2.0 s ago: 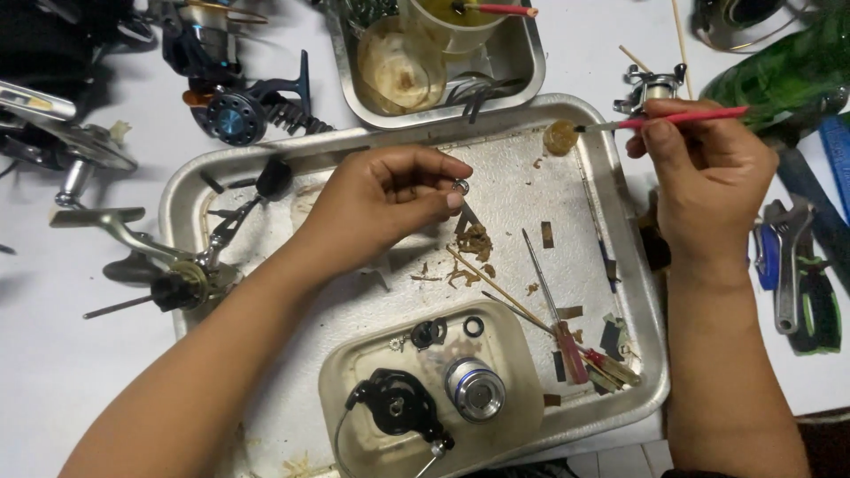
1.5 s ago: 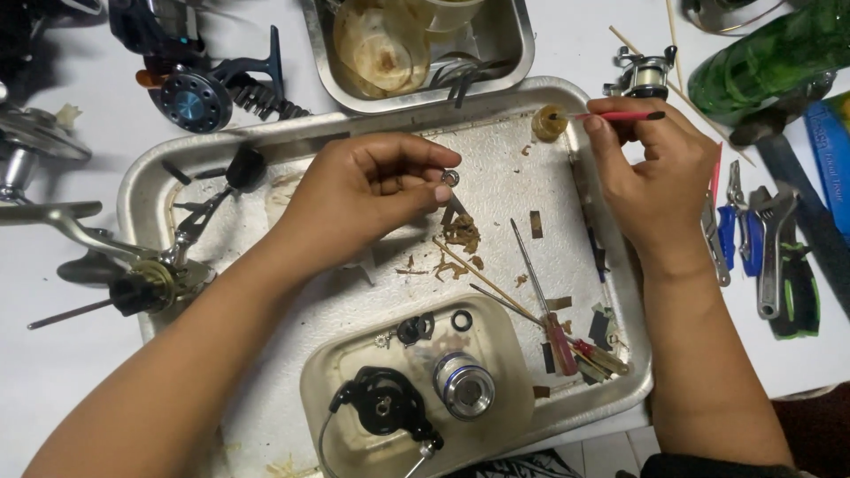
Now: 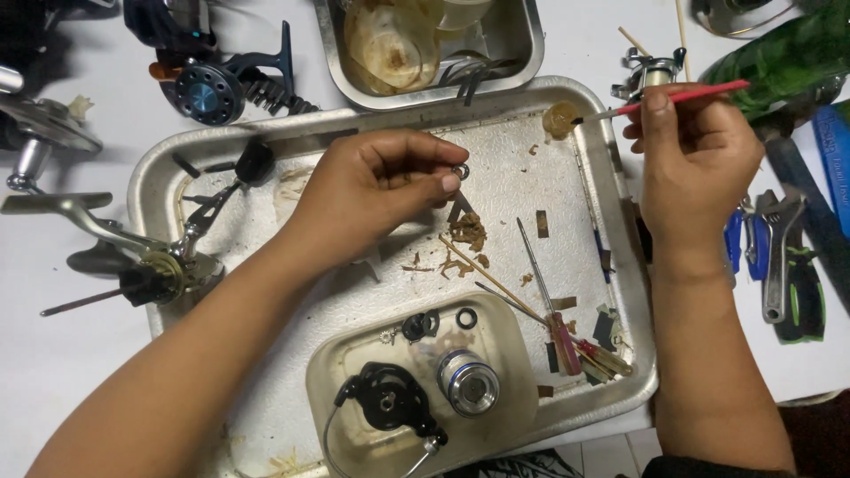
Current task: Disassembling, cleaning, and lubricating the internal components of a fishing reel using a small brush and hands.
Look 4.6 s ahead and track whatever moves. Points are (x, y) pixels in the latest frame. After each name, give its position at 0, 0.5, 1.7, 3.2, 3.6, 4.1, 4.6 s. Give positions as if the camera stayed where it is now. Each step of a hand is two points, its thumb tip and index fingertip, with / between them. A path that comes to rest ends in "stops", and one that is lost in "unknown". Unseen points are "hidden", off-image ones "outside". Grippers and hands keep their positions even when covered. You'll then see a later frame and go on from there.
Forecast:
pink-handled paintbrush: (660, 101) (666, 162) (631, 188) (629, 176) (618, 187) (611, 203) (610, 218)
small metal ball bearing: (461, 171) (472, 179) (476, 188) (473, 180) (476, 188) stops
left hand: (456, 189)/(463, 163) (462, 191)/(472, 156) (468, 201)/(467, 140) (463, 192)/(442, 153) (469, 201)/(463, 129) (469, 201)/(459, 121) (469, 201)/(456, 119)
right hand: (654, 90)/(651, 102) (671, 161)/(668, 154) (618, 194)/(618, 179) (617, 182)/(621, 169) (606, 194)/(609, 180) (600, 209)/(603, 209) (606, 231)/(600, 230)

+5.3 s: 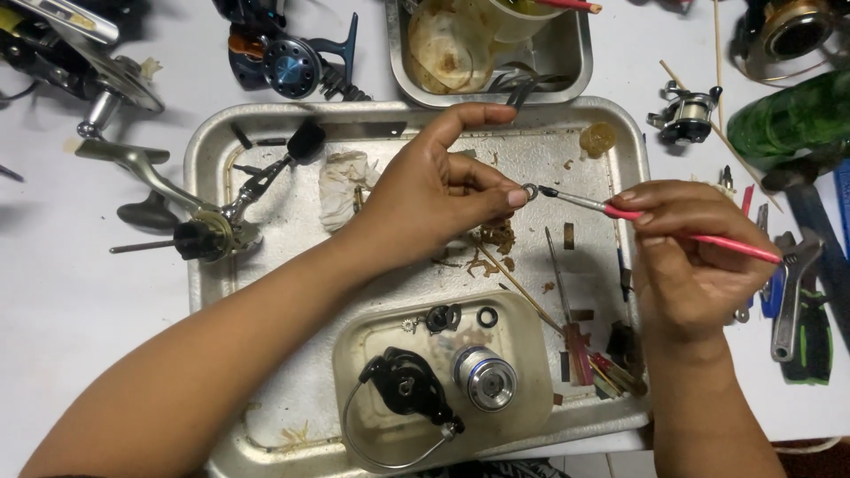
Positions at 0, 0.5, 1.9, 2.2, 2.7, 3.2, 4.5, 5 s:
pink-handled paintbrush: (660, 223) (663, 226) (655, 234) (656, 237) (654, 242) (653, 245) (665, 222) (594, 192)
small metal ball bearing: (530, 191) (530, 195) (531, 197) (532, 198) (532, 199) (532, 201) (532, 197) (540, 241)
left hand: (524, 203)/(513, 123) (524, 208)/(515, 120) (527, 210)/(519, 123) (526, 210)/(519, 123) (527, 211)/(519, 126) (528, 213)/(520, 128) (524, 205)/(514, 167) (529, 248)/(522, 157)
right hand: (645, 231)/(647, 225) (642, 226)/(646, 219) (636, 223)/(635, 219) (635, 226)/(635, 225) (632, 231)/(636, 227) (632, 232)/(633, 231) (648, 214)/(653, 208) (553, 253)/(575, 201)

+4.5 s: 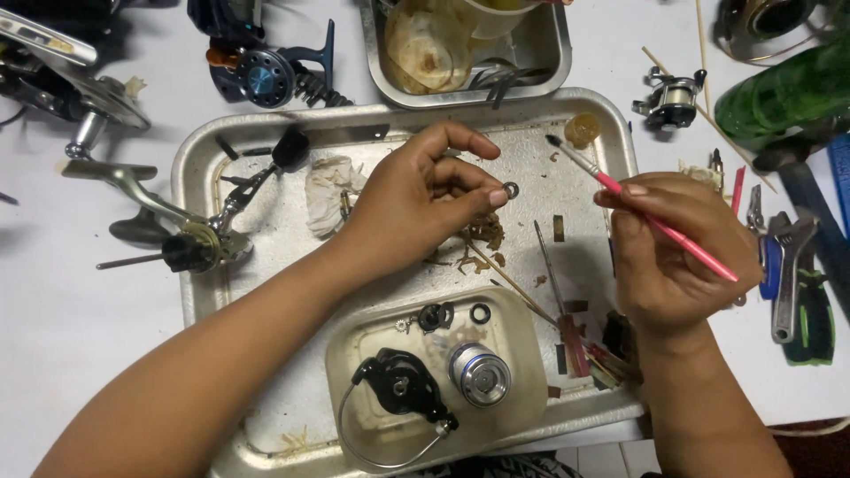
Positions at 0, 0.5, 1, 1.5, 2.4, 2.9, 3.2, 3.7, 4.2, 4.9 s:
pink-handled paintbrush: (641, 207) (570, 182) (562, 186) (601, 164) (657, 153) (679, 129) (643, 130) (637, 130) (654, 129) (679, 162)
small metal ball bearing: (510, 190) (520, 233) (522, 248) (541, 230) (520, 224) (509, 198) (507, 194) (507, 192) (506, 191) (504, 185)
left hand: (502, 198)/(491, 162) (509, 240)/(498, 151) (512, 253)/(494, 165) (516, 231)/(505, 151) (511, 228)/(494, 138) (499, 206)/(476, 114) (498, 200)/(474, 109) (498, 197)/(474, 108) (497, 198)/(471, 107) (496, 190)/(464, 102)
right hand: (624, 200)/(629, 194) (534, 244)/(551, 191) (523, 257)/(545, 202) (530, 233)/(578, 185) (604, 217)/(646, 164) (669, 116)/(667, 114) (629, 121)/(628, 120) (629, 125)/(624, 123) (643, 116)/(641, 118) (701, 149)/(677, 156)

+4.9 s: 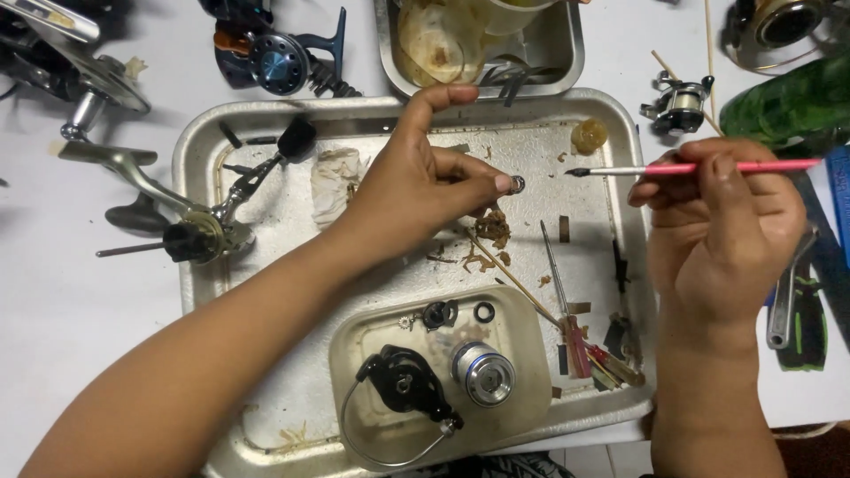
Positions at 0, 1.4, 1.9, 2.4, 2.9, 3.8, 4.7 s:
pink-handled paintbrush: (692, 167) (668, 206) (648, 212) (645, 208) (652, 208) (650, 201) (627, 237)
right hand: (716, 155)/(691, 161) (666, 201)/(665, 191) (643, 211)/(640, 200) (648, 215)/(651, 206) (657, 217)/(662, 207) (652, 208)/(655, 202) (613, 235)/(608, 231)

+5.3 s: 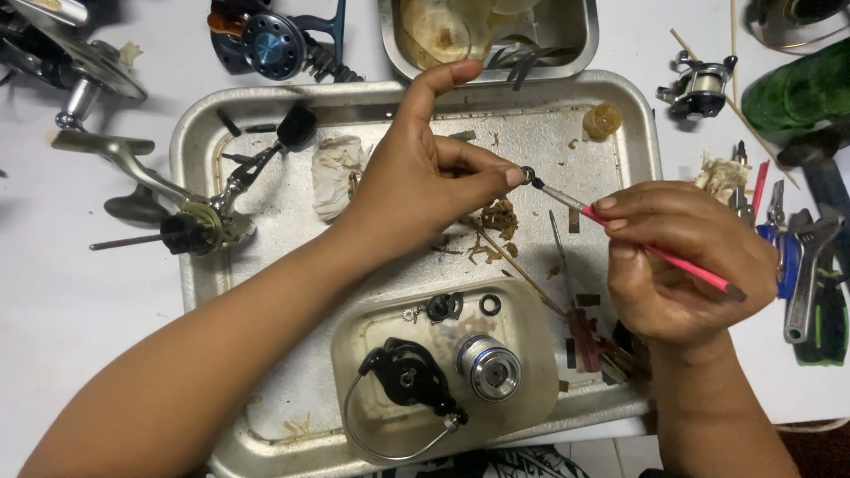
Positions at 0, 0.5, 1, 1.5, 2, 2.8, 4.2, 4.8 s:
pink-handled paintbrush: (637, 239) (638, 243) (641, 244) (639, 246) (635, 248) (665, 240) (668, 162) (665, 162)
small metal ball bearing: (527, 174) (528, 175) (528, 173) (528, 177) (531, 177) (531, 178) (536, 188) (541, 200)
left hand: (519, 183)/(479, 71) (521, 182)/(482, 71) (522, 183)/(480, 73) (524, 187)/(484, 75) (523, 187)/(484, 77) (525, 186)/(486, 75) (524, 204)/(494, 69) (532, 213)/(496, 62)
right hand: (618, 233)/(610, 232) (619, 240)/(612, 235) (619, 242)/(613, 238) (624, 238)/(612, 233) (620, 241)/(608, 236) (649, 232)/(650, 230) (690, 152)/(684, 119) (679, 149)/(676, 118)

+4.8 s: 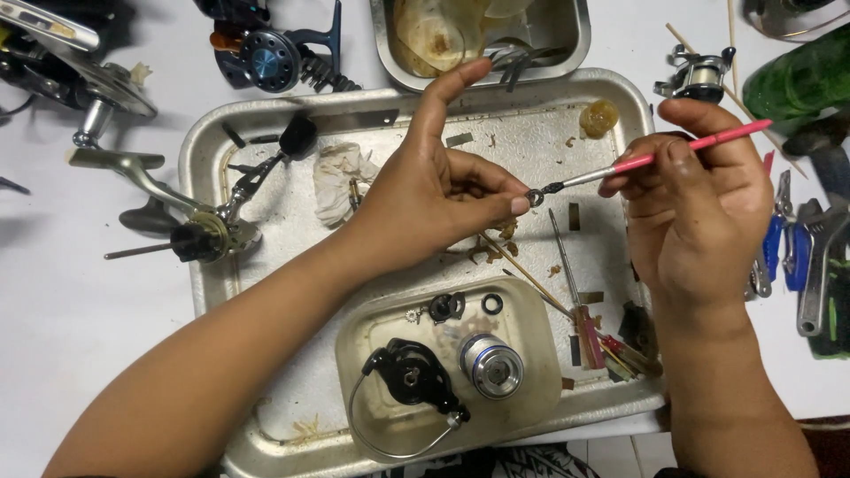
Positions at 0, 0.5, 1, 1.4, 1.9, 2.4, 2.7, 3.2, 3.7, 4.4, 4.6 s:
pink-handled paintbrush: (657, 157) (662, 161) (677, 158) (687, 194) (669, 211) (667, 216) (668, 217) (666, 222) (648, 233) (654, 230) (659, 232)
left hand: (524, 211)/(485, 66) (528, 213)/(486, 65) (527, 211)/(485, 64) (523, 202)/(477, 65) (522, 200)/(477, 63) (524, 203)/(478, 63) (523, 204)/(478, 63) (523, 201)/(474, 69) (523, 199)/(472, 67) (522, 198)/(472, 61) (522, 197)/(469, 61)
right hand: (670, 143)/(668, 112) (674, 149)/(673, 114) (681, 148)/(689, 117) (684, 189)/(708, 159) (653, 198)/(682, 182) (653, 206)/(685, 186) (653, 207)/(680, 187) (647, 214)/(682, 195) (627, 221)/(651, 203) (635, 223)/(659, 202) (640, 226)/(669, 202)

